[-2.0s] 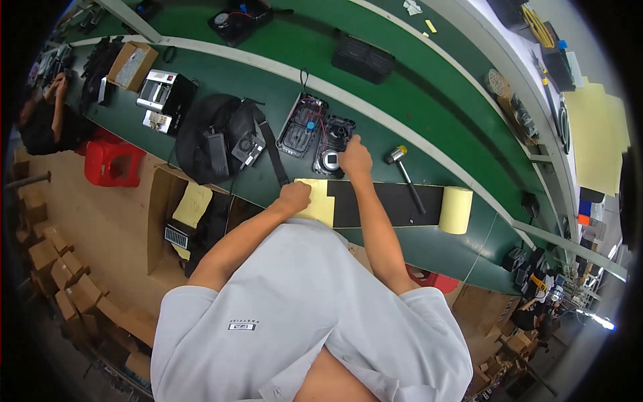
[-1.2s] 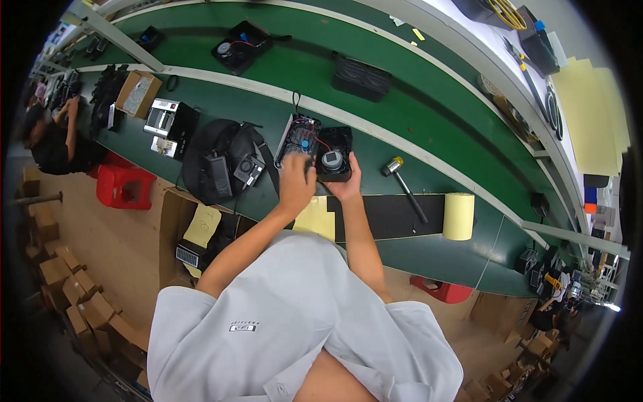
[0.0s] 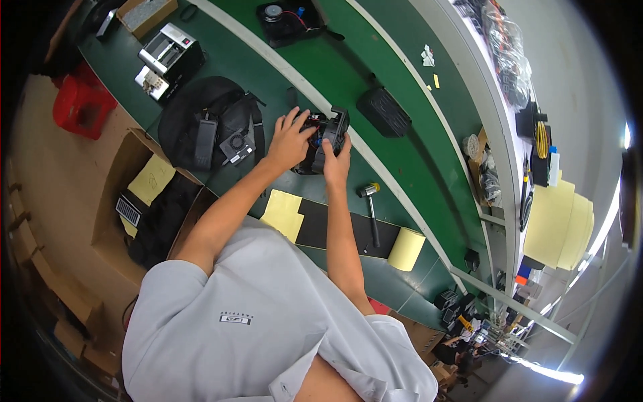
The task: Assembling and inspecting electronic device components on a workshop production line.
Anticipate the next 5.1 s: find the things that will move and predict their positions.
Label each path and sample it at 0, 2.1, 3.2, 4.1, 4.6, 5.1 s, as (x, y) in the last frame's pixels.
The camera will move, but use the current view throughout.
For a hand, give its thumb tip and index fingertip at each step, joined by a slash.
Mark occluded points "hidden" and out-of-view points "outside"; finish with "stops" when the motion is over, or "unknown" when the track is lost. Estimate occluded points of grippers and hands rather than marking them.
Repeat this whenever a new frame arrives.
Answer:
black portable speaker with wrist strap: (321, 141) (317, 140) (318, 141) (325, 163) (311, 171) (320, 167)
left hand: (304, 143)/(310, 133) (307, 146)/(302, 116) (292, 119)/(300, 108) (315, 142)/(304, 141) (307, 137)/(301, 137) (331, 156)/(324, 148)
right hand: (324, 140)/(347, 133) (308, 150)/(339, 129) (305, 156)/(335, 128) (347, 146)/(351, 152) (344, 167)/(342, 170) (338, 194)/(348, 193)

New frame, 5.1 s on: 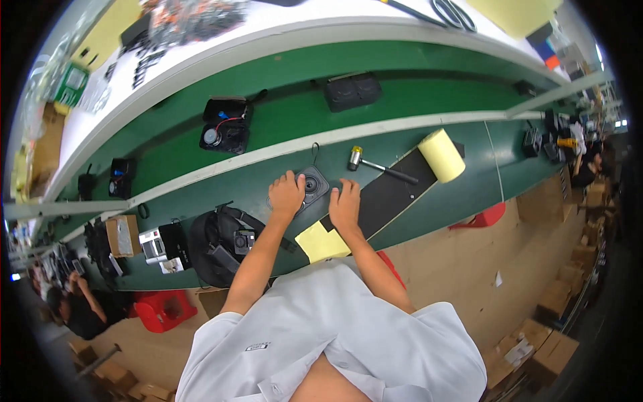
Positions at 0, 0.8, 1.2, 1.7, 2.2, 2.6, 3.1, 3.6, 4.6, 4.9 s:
black portable speaker with wrist strap: (304, 190) (309, 191) (308, 198) (288, 192) (292, 191) (291, 190) (285, 191) (284, 193) (292, 186) (286, 176)
mallet with yellow and black head: (381, 168) (381, 168) (381, 168) (381, 168) (381, 168) (380, 167) (336, 195) (345, 196) (376, 197) (376, 197)
left hand: (300, 176)/(292, 176) (288, 178)/(277, 176) (303, 204)/(287, 180) (291, 207)/(290, 190) (307, 199)/(302, 175) (308, 203)/(306, 177) (309, 204)/(290, 170) (310, 203)/(291, 170) (285, 199)/(277, 178) (274, 186)/(265, 176)
right hand: (335, 190)/(342, 180) (304, 191)/(304, 206) (317, 193)/(317, 200) (375, 177)/(377, 172) (373, 176)/(381, 163) (374, 171)/(380, 167) (335, 197)/(341, 200) (343, 198)/(347, 204) (289, 218)/(292, 215) (274, 182)/(280, 185)

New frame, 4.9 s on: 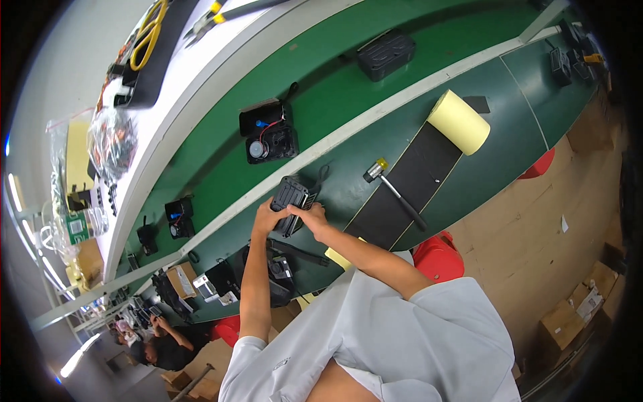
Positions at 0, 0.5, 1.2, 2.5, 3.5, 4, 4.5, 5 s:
black portable speaker with wrist strap: (290, 205) (305, 150) (345, 78) (349, 111) stops
black portable speaker with wrist strap: (268, 132) (268, 132) (279, 131) (296, 210) (302, 210) (316, 210) (317, 203) (321, 202)
left hand: (291, 209)/(283, 200) (295, 176)/(290, 160) (270, 136)/(267, 129) (304, 220)/(298, 223) (310, 217)/(304, 219) (318, 221)/(312, 223) (300, 229)/(286, 220) (309, 215)/(304, 203)
right hand: (288, 207)/(300, 204) (304, 163)/(308, 150) (347, 89)/(355, 118) (356, 234)/(361, 224) (326, 235)/(324, 225) (334, 187)/(319, 200) (328, 185)/(319, 192) (319, 200)/(320, 202)

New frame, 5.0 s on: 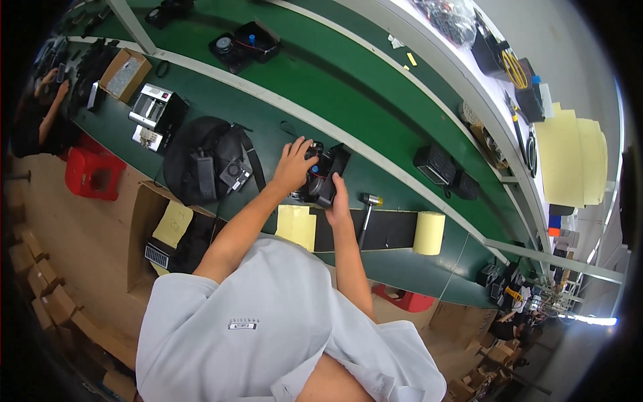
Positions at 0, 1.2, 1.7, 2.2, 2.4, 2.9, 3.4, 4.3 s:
black portable speaker with wrist strap: (321, 173) (311, 167) (313, 166) (313, 165) (312, 165) (312, 165) (314, 168) (321, 190)
left hand: (304, 169)/(315, 159) (299, 167)/(303, 151) (301, 166)/(304, 151) (300, 166)/(302, 150) (301, 165)/(303, 149) (301, 166)/(297, 145) (288, 147)/(291, 136) (304, 152)/(299, 147)
right hand: (336, 173)/(329, 173) (302, 173)/(338, 160) (302, 173)/(337, 154) (302, 172)/(335, 154) (302, 172)/(336, 154) (301, 171)/(334, 153) (303, 178)/(332, 152) (335, 158)/(345, 166)

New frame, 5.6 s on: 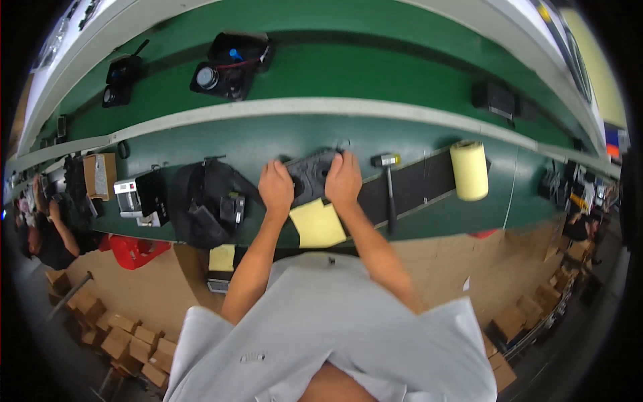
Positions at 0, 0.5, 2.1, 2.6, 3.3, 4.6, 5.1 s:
black portable speaker with wrist strap: (310, 177) (306, 166) (294, 160) stops
mallet with yellow and black head: (390, 191) (390, 191) (390, 191) (390, 191) (390, 191) (387, 185) (351, 190)
left hand: (280, 164)/(278, 167) (304, 147)/(295, 141) (287, 164)/(275, 141) (292, 183)/(288, 144) (313, 174)/(318, 152) (314, 179)/(302, 138) (317, 179)/(304, 138)
right hand: (337, 158)/(342, 159) (329, 174)/(320, 181) (333, 187)/(336, 188) (334, 203)/(338, 202) (314, 227)/(321, 224) (378, 174)/(387, 173) (346, 174)/(340, 182)

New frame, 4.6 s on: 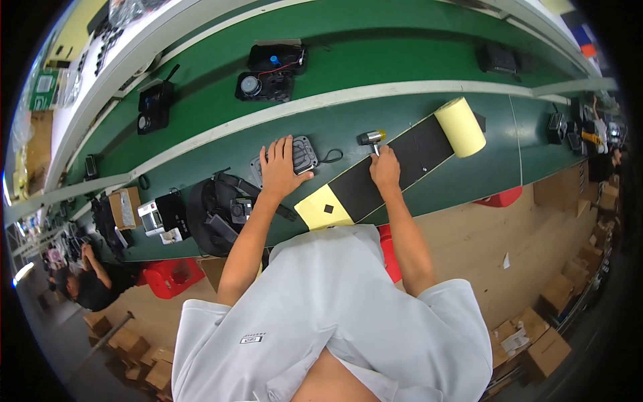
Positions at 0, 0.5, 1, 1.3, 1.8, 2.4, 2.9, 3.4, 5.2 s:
black portable speaker with wrist strap: (285, 160) (282, 162) (284, 162) (282, 164) (284, 163) (289, 153) (289, 142) (408, 49) (433, 48)
open black speaker housing with wires: (270, 71) (270, 71) (270, 71) (270, 71) (270, 71) (270, 71) (270, 71) (270, 71) (288, 144)
mallet with yellow and black head: (382, 164) (339, 170) (354, 165) (380, 181) (390, 191) stops
left hand: (310, 172)/(289, 137) (313, 171)/(292, 137) (315, 171)/(293, 136) (313, 171)/(309, 142) (306, 174)/(299, 138) (287, 182)/(283, 136) (287, 169)/(266, 130) (279, 126)/(276, 110) (284, 158)/(272, 155)
right hand: (372, 156)/(381, 154) (331, 157)/(331, 167) (346, 151)/(348, 158) (373, 167)/(378, 173) (381, 179)/(386, 181) (300, 185)/(304, 183) (276, 156)/(283, 157) (408, 44)/(395, 56) (328, 212)/(318, 200)

